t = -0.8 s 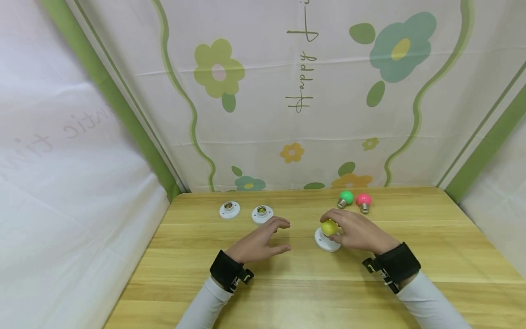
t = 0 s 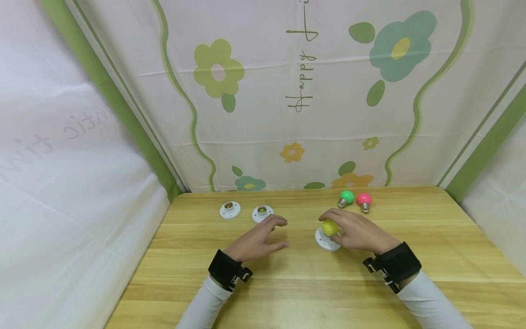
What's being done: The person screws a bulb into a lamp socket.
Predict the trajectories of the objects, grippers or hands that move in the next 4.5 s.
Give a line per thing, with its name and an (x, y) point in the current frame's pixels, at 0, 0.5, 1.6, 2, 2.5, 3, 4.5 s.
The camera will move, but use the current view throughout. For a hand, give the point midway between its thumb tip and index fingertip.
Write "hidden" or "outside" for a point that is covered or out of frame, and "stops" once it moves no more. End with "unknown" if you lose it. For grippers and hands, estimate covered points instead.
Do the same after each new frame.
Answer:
left hand: (288, 237) (281, 228) (269, 217) (269, 214) stops
right hand: (327, 232) (327, 227) (333, 216) (334, 212) (333, 204) (336, 202) (346, 198)

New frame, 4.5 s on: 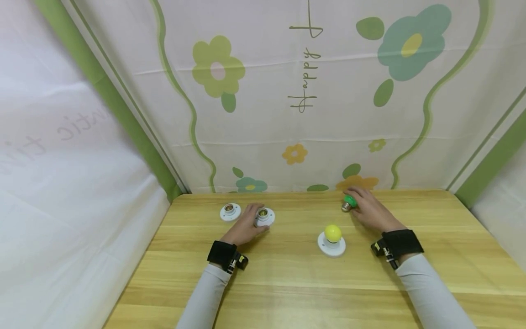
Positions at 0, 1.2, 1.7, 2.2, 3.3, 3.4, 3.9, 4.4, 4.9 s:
left hand: (266, 218) (265, 221) (266, 222) (270, 222) (274, 224) stops
right hand: (350, 202) (349, 204) (349, 204) (349, 205) (346, 207) (345, 207) (345, 206) (342, 204) (340, 205)

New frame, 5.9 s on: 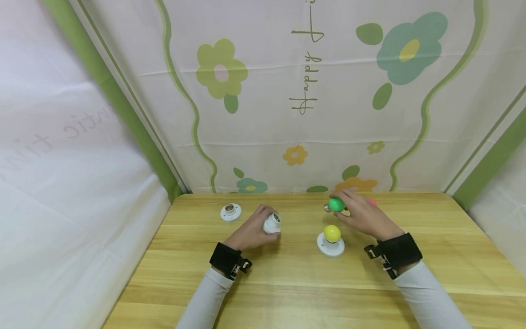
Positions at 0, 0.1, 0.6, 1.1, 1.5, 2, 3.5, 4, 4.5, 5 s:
green light bulb: (334, 206) (334, 206) (332, 206) (329, 208) (326, 209) (324, 212) (316, 216) (315, 218) (312, 220) (310, 222)
white lamp socket: (272, 223) (272, 223) (273, 224) (274, 224) (274, 225) (275, 226) (280, 229) (282, 230) stops
left hand: (279, 226) (279, 227) (280, 228) (280, 229) (280, 229) (282, 229) (287, 233) (290, 235) stops
right hand: (334, 207) (333, 207) (331, 208) (328, 211) (325, 213) (322, 215) (315, 220) (314, 221) (312, 224) (310, 225)

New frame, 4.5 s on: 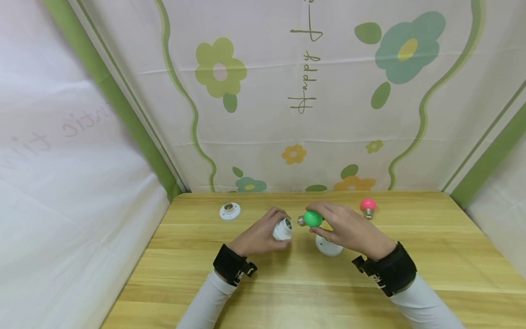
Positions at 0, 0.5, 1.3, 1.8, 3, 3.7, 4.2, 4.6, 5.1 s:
green light bulb: (311, 218) (308, 220) (306, 223) (304, 225) stops
right hand: (310, 223) (308, 224) (306, 228) (304, 230) (303, 229) (301, 227) (300, 234) stops

